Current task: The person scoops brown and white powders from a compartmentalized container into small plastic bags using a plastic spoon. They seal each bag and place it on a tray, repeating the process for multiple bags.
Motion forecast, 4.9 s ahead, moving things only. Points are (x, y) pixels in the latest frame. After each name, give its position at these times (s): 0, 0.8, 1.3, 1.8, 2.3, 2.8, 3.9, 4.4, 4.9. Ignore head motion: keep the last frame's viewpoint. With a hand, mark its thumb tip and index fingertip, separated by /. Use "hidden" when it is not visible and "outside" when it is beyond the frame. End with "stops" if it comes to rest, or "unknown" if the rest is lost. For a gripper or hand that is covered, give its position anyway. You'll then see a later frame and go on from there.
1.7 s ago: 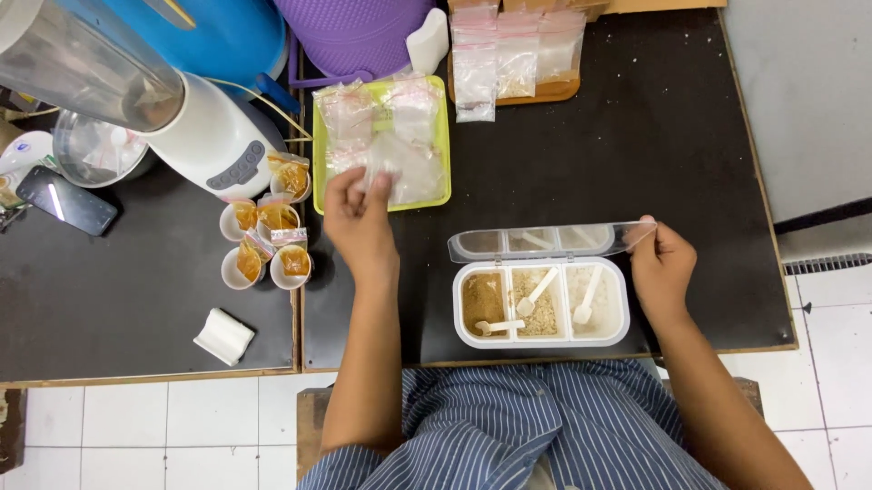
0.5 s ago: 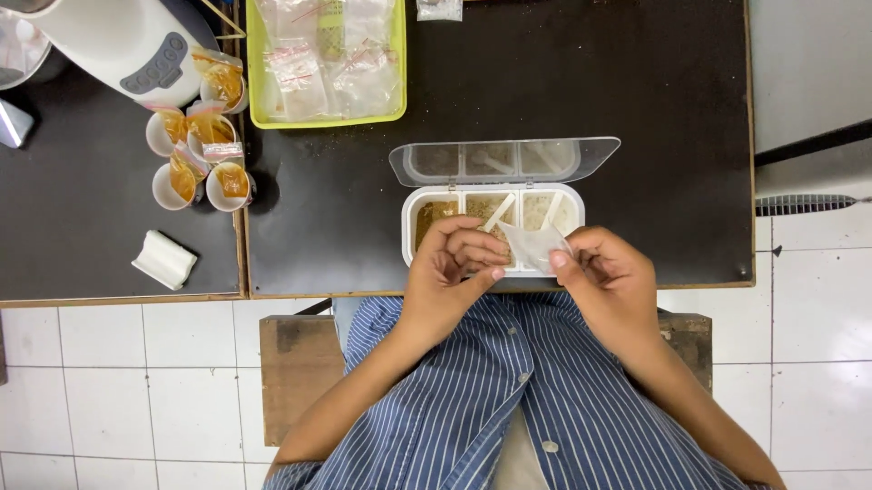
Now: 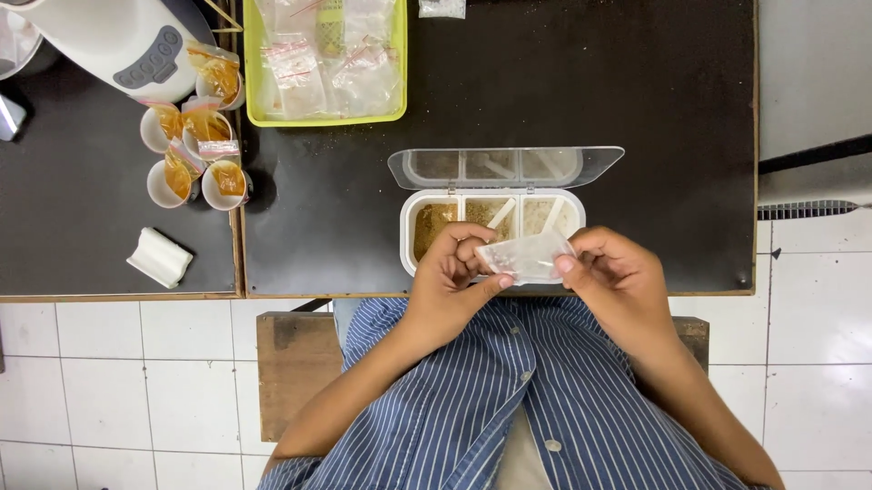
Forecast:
small clear zip bag: (526, 257) (510, 249) (517, 258) (503, 252) (493, 301) (489, 327) (453, 280) (461, 269) (459, 261)
left hand: (511, 279)/(495, 234) (508, 271)/(515, 267) (504, 277)/(511, 282) (496, 275)/(482, 295) (481, 299)/(473, 319) (481, 303)/(480, 305) (453, 310)/(451, 264) (467, 299)/(464, 266) (480, 295)/(474, 236)
right hand: (558, 260)/(561, 263) (514, 269)/(514, 274) (518, 273)/(525, 284) (509, 270)/(515, 277) (522, 299)/(504, 308) (504, 310)/(486, 315) (493, 287)/(492, 291) (504, 277)/(488, 268) (568, 225)/(569, 214)

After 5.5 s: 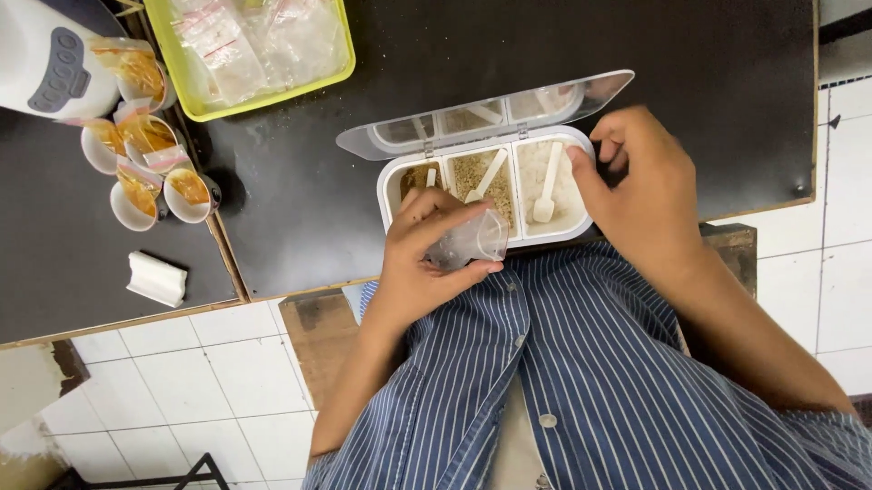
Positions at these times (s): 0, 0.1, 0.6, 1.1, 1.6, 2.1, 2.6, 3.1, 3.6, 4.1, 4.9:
small clear zip bag: (471, 238) (467, 237) (463, 241) (452, 231) (473, 234) (501, 240) (482, 243) (467, 239) (475, 232) (488, 224) (488, 219)
white plastic spoon: (549, 182) (549, 182) (547, 196) (547, 209) (571, 214) (568, 190) (521, 245) (574, 181) (563, 182) (563, 191) (604, 172)
left hand: (500, 266)/(487, 203) (501, 265)/(479, 196) (493, 260)/(479, 207) (487, 252)/(451, 190) (501, 245)/(478, 220) (532, 261)/(506, 224) (514, 266)/(498, 208) (488, 254)/(490, 210) (510, 252)/(492, 195) (521, 243)/(500, 190) (519, 238)/(497, 186)
right hand: (578, 150)/(599, 147) (563, 170)/(570, 173) (585, 175)/(565, 176) (580, 194)/(581, 196) (583, 221)/(572, 208) (573, 195)/(577, 177) (525, 250)/(509, 260) (589, 181)/(600, 164) (567, 183)/(568, 177) (573, 185)/(585, 187) (646, 157)/(654, 181)

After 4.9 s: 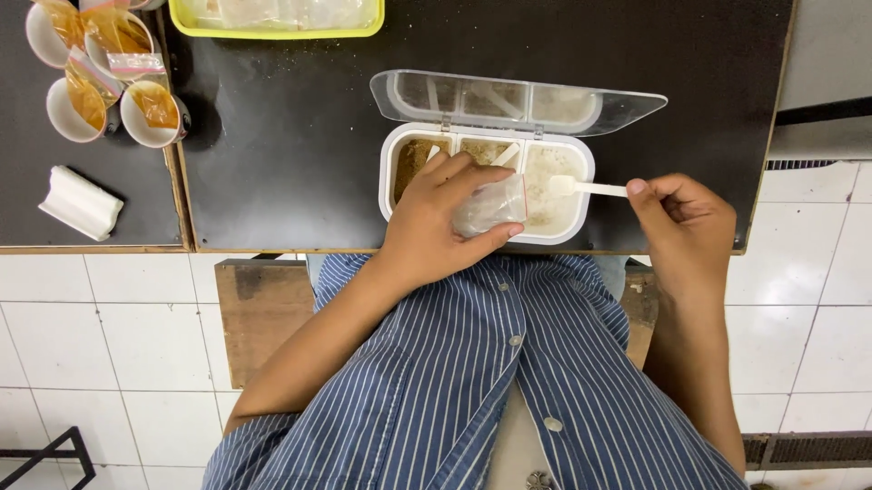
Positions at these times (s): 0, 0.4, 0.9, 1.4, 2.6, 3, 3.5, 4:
small clear zip bag: (492, 206) (490, 202) (494, 202) (496, 203) (499, 212) (450, 208) (455, 181) (462, 183)
white plastic spoon: (594, 188) (598, 189) (601, 189) (604, 190) (554, 210) (581, 197) (573, 167) (556, 206)
left hand: (519, 229)/(508, 175) (518, 222)/(507, 173) (522, 227)/(513, 173) (522, 229)/(515, 171) (525, 241)/(521, 180) (411, 200)/(494, 173) (423, 143)/(503, 158) (422, 146)/(507, 156)
right hand: (633, 182)/(636, 205) (639, 182)/(640, 201) (642, 181)/(644, 207) (645, 183)/(648, 206) (595, 212)/(601, 210) (616, 204)/(613, 206) (600, 174)/(601, 192) (592, 198)/(590, 211)

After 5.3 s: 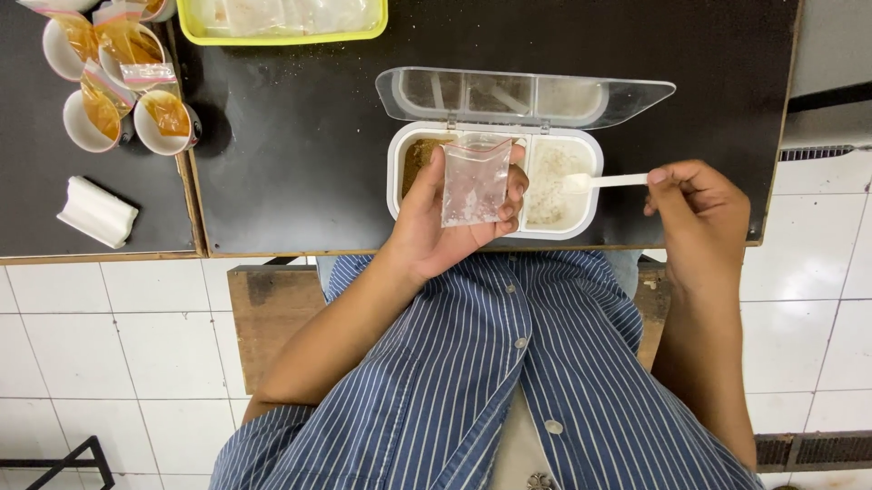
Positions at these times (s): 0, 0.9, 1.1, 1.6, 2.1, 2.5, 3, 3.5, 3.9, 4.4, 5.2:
small clear zip bag: (476, 181) (490, 204) (490, 207) (479, 193) (477, 193) (472, 197) (480, 196) (485, 206) (489, 214) (484, 208) (474, 196)
white plastic spoon: (609, 181) (564, 164) (547, 177) (629, 149) (567, 192) (611, 172) (624, 166) (591, 145) (556, 179) (591, 161) (581, 179)
left hand: (437, 148)/(519, 157) (468, 170)/(543, 192) (471, 176)/(549, 194) (445, 167)/(531, 172) (445, 164)/(529, 178) (442, 167)/(523, 174) (454, 156)/(533, 179) (463, 170)/(535, 198) (468, 184)/(545, 205) (460, 183)/(538, 199) (442, 158)/(522, 176)
right hand: (654, 172)/(649, 181) (619, 158)/(619, 168) (590, 167)/(591, 168) (695, 132)/(697, 155) (595, 182)/(593, 196) (655, 156)/(656, 179) (673, 153)/(674, 168) (650, 139)/(647, 154) (603, 169)/(600, 171) (643, 151)/(646, 160) (619, 170)/(616, 189)

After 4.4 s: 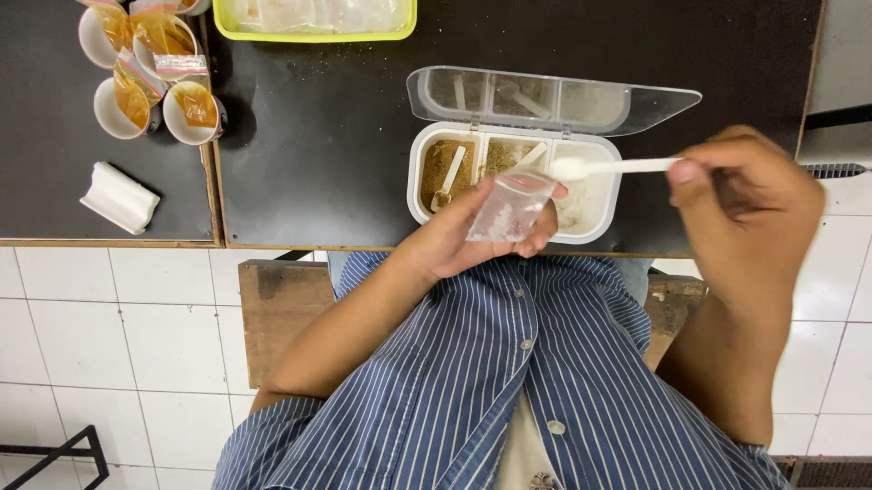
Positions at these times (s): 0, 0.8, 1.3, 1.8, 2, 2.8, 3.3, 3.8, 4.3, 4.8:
white plastic spoon: (617, 166) (602, 185) (634, 181) (638, 182) (639, 183) (625, 170) (595, 170) (546, 195) (540, 205) (676, 173)
left hand: (489, 181)/(564, 200) (470, 156)/(548, 177) (471, 157)/(547, 178) (473, 157)/(549, 180) (472, 155)/(550, 179) (483, 171)/(556, 185) (502, 190)/(571, 210) (495, 187)/(571, 210) (507, 197)/(573, 214) (495, 186)/(569, 203)
right hand: (670, 158)/(673, 167) (640, 178)/(637, 196) (681, 171)/(676, 180) (686, 174)/(681, 181) (689, 175)/(685, 183) (674, 172)/(670, 179) (650, 167)/(646, 183) (588, 179)/(583, 176) (577, 185)/(573, 180) (758, 153)/(755, 176)

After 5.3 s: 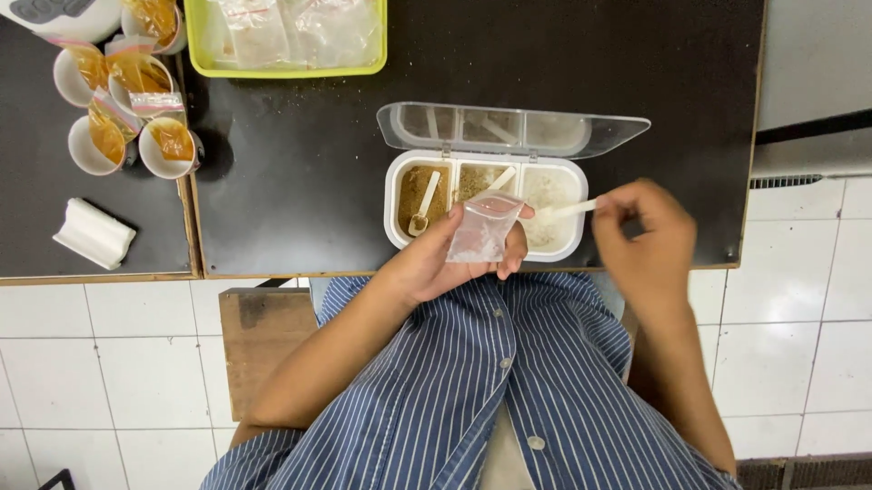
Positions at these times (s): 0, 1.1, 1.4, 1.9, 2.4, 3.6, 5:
small clear zip bag: (484, 229) (492, 240) (493, 238) (475, 222) (474, 223) (471, 221) (469, 218)
white plastic spoon: (568, 210) (553, 207) (562, 207) (563, 208) (590, 203) (544, 237) (572, 188)
left hand: (451, 200)/(534, 220) (472, 216)/(543, 226) (473, 219)/(544, 224) (444, 197)/(519, 199) (445, 198)/(518, 200) (432, 196)/(515, 195) (431, 193)/(511, 194)
right hand: (601, 200)/(603, 211) (602, 201)/(598, 199) (611, 200)/(608, 198) (598, 212)/(590, 213) (631, 194)/(629, 214) (555, 239)/(555, 256) (601, 190)/(599, 205)

